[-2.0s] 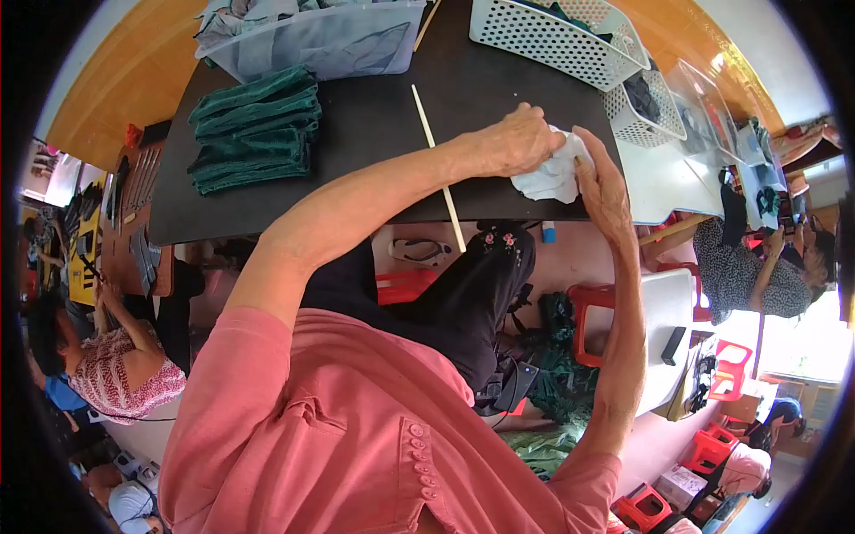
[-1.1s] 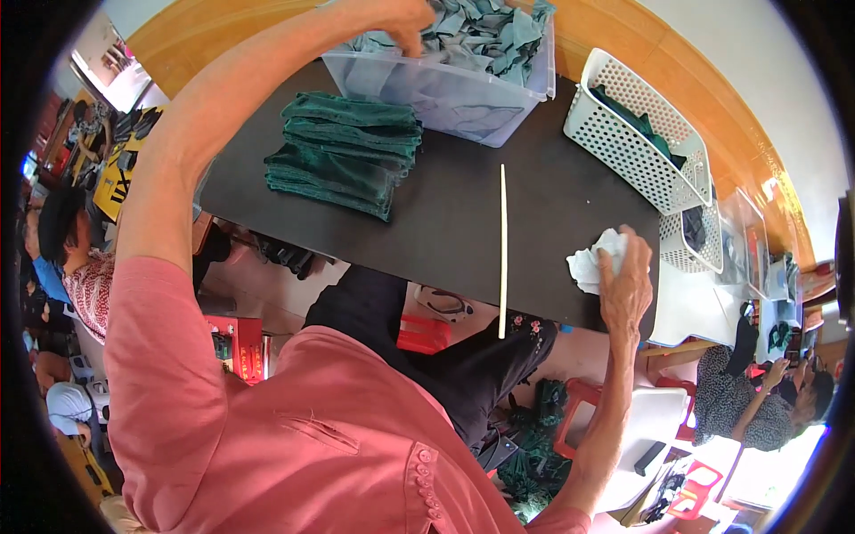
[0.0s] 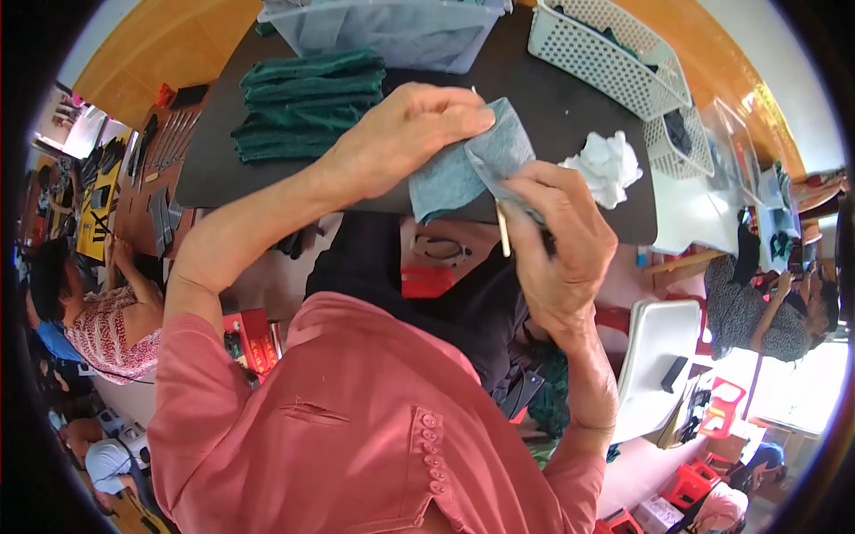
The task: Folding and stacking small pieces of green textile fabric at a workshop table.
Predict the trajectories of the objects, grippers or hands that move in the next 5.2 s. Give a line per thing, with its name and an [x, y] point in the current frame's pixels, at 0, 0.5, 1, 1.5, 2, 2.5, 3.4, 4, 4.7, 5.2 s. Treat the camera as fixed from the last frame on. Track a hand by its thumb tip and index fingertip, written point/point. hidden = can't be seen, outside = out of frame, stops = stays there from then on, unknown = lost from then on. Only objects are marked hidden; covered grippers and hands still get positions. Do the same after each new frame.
green velvet fabric piece with gray reverse: [474, 160] [423, 289] [430, 261] [432, 242] [428, 258] [428, 262] [433, 260] [443, 280] [442, 285] [437, 295]
left hand: [486, 130]/[484, 147] [402, 310]/[419, 302] [418, 270]/[415, 260] [416, 267]/[417, 267] [419, 255]/[422, 259] [423, 255]/[427, 262] [424, 258]/[429, 267] [432, 268]/[418, 287] [441, 262]/[427, 276] [437, 267]/[431, 270]
right hand: [502, 218]/[520, 171] [470, 263]/[444, 267] [443, 256]/[435, 267] [449, 246]/[434, 249] [442, 250]/[433, 246] [441, 252]/[437, 251] [445, 250]/[446, 247] [439, 247]/[461, 233] [443, 261]/[454, 256] [445, 265]/[452, 247]

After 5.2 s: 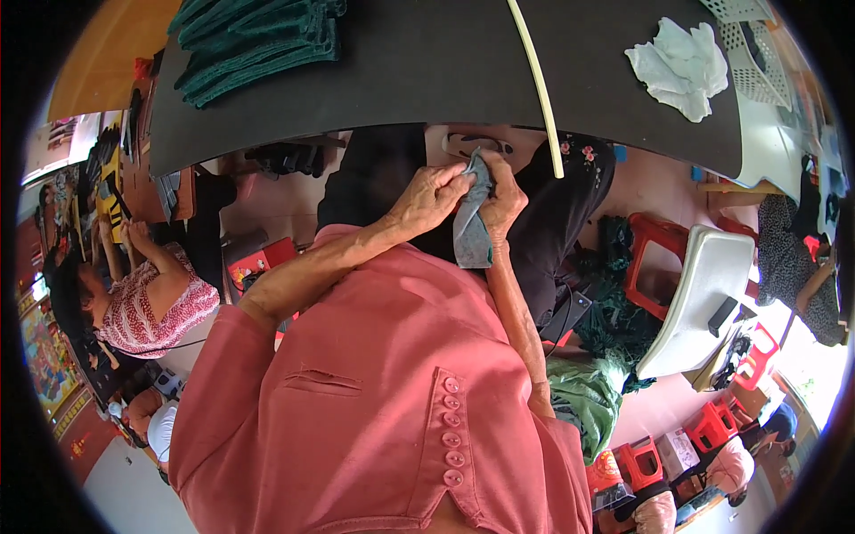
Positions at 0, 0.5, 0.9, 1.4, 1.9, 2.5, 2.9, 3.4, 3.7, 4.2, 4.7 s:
green velvet fabric piece with gray reverse: [473, 211] [479, 212] [476, 210] [492, 191] [497, 172] [485, 182] [488, 181] [489, 182] [487, 182] [479, 177] [473, 182]
left hand: [470, 177]/[464, 181] [472, 181]/[472, 177] [476, 180]/[466, 186] [491, 210]/[467, 190] [479, 171]/[484, 170] [470, 171]/[466, 170] [472, 174]/[469, 170] [474, 171]/[471, 169] [471, 176]/[471, 171] [464, 170]/[458, 175] [468, 166]/[466, 167]
right hand: [481, 174]/[488, 153] [476, 178]/[484, 155] [486, 172]/[498, 149] [507, 176]/[512, 155] [496, 169]/[508, 160] [477, 179]/[485, 177] [484, 188]/[482, 186] [491, 189]/[499, 172] [486, 189]/[495, 174] [480, 186]/[482, 176] [475, 191]/[483, 178]

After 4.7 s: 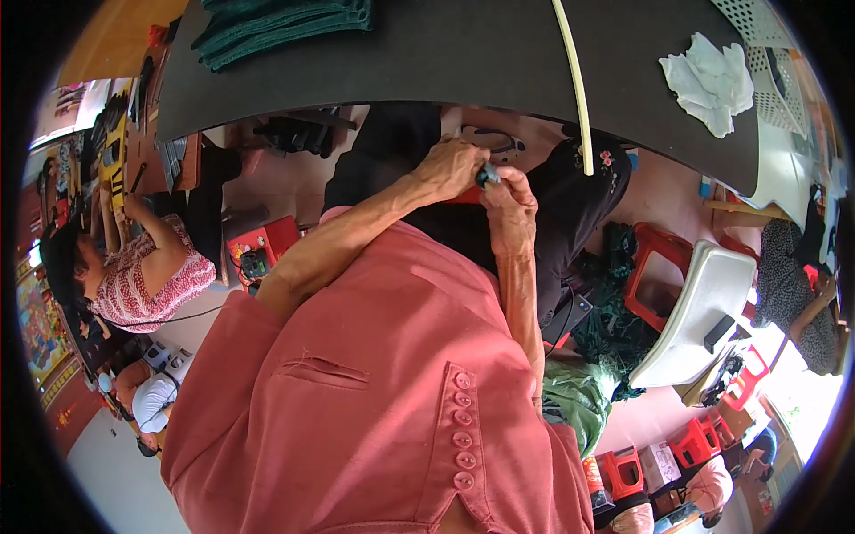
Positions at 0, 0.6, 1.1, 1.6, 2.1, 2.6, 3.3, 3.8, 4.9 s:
green velvet fabric piece with gray reverse: [488, 175] [498, 161] [498, 175] [470, 178] [469, 182] [477, 196] [469, 197] [454, 184] [454, 198]
left hand: [484, 158]/[482, 159] [477, 181]/[486, 176] [482, 163]/[501, 147] [443, 166]/[453, 159] [443, 185]/[455, 170] [429, 180]/[437, 172] [440, 194]/[442, 188] [420, 184]/[409, 207] [451, 207]/[435, 217]
right hand: [490, 183]/[499, 171] [543, 179]/[526, 137] [546, 178]/[516, 144] [514, 164]/[484, 146] [513, 160]/[481, 148] [529, 181]/[490, 164] [512, 181]/[480, 171] [467, 195]/[470, 165] [468, 201]/[462, 182]

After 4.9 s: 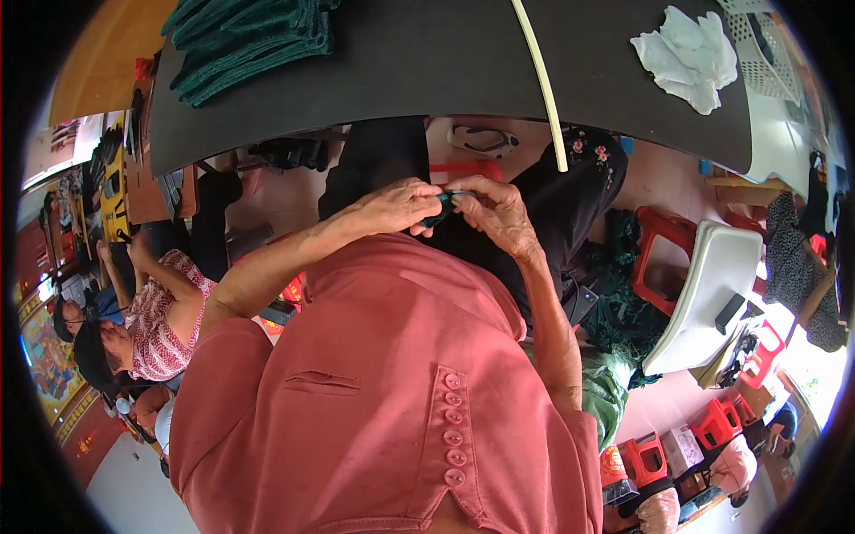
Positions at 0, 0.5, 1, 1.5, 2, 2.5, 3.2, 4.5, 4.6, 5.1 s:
green velvet fabric piece with gray reverse: [444, 203] [450, 202] [468, 193] [489, 179] [481, 183] [488, 183] [489, 181] stops
left hand: [440, 212]/[427, 223] [446, 210]/[442, 200] [463, 215]/[448, 213] [496, 235]/[475, 234] [485, 145]/[500, 152] [490, 198]/[488, 186] [490, 182]/[480, 193] [490, 173]/[477, 191] [492, 168]/[479, 186] [492, 171]/[484, 180]
right hand: [457, 204]/[450, 186] [464, 202]/[453, 191] [479, 187]/[474, 172] [489, 160]/[485, 139] [489, 178]/[506, 135] [506, 178]/[528, 141] [498, 180]/[504, 150] [500, 182]/[507, 169] [500, 178]/[508, 166] [502, 182]/[511, 172]

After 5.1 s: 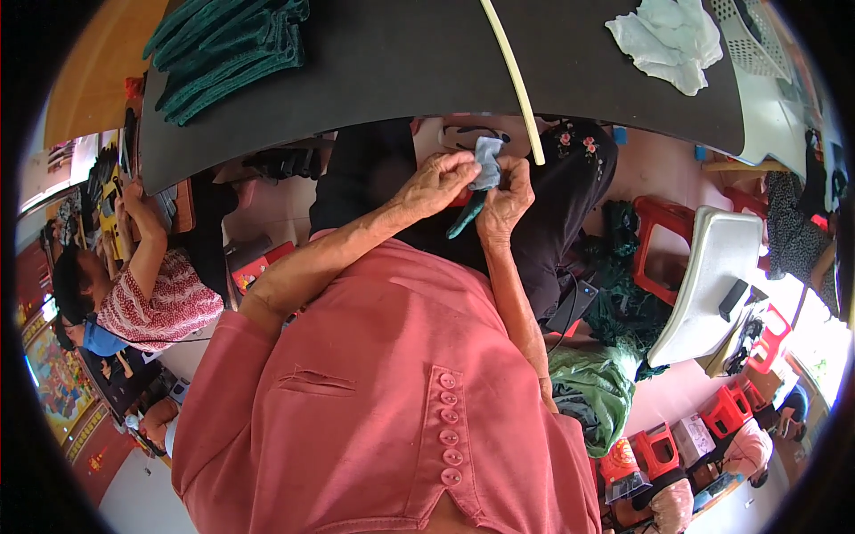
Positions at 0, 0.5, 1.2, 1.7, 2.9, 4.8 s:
green velvet fabric piece with gray reverse: [484, 180] [480, 184] [478, 185] [480, 186] [479, 173] [391, 165]
left hand: [478, 170]/[472, 179] [485, 162]/[475, 169] [479, 159]/[476, 170] [476, 167]/[469, 174] [470, 165]/[486, 166] [384, 134]/[385, 142]
right hand: [491, 180]/[499, 169] [490, 173]/[495, 166] [486, 173]/[492, 164] [487, 180]/[487, 160] [486, 177]/[492, 162] [525, 177]/[513, 156]

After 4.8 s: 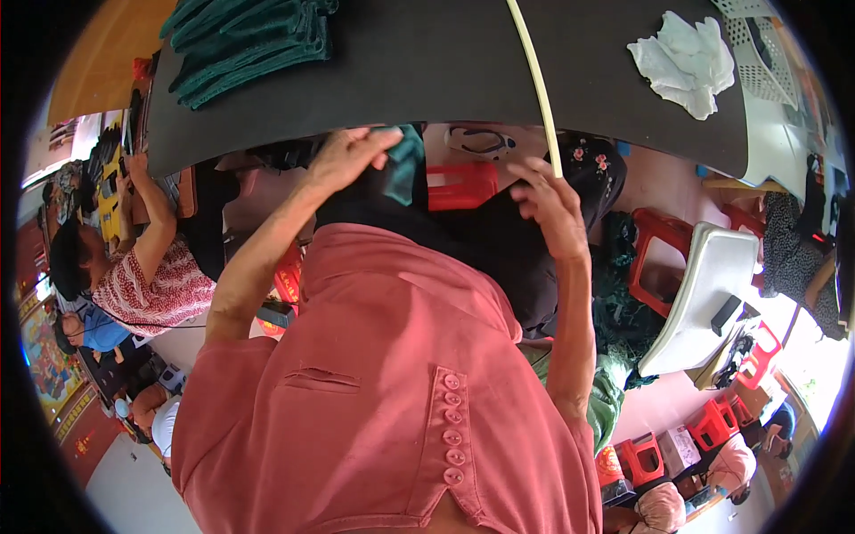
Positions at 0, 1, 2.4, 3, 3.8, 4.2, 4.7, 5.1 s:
green velvet fabric piece with gray reverse: [403, 164] [424, 171] [492, 203] [492, 205] [472, 41] [485, 76] [492, 95] [474, 75]
long pale chopstick: [537, 75] [537, 75] [537, 75] [537, 75] [537, 75] [551, 41] [589, 58] [609, 109]
left hand: [399, 134]/[399, 141] [368, 151]/[380, 170] [480, 206]/[493, 176] [410, 215]/[406, 222] [388, 65]/[441, 96] [463, 119]/[472, 96] [478, 92]/[484, 63] [487, 27]/[498, 8]
right hand: [534, 184]/[524, 163] [487, 187]/[478, 185] [510, 170]/[500, 194] [563, 161]/[554, 180] outside [541, 32]/[546, 5] [596, 83]/[604, 60] [631, 181]/[627, 153]

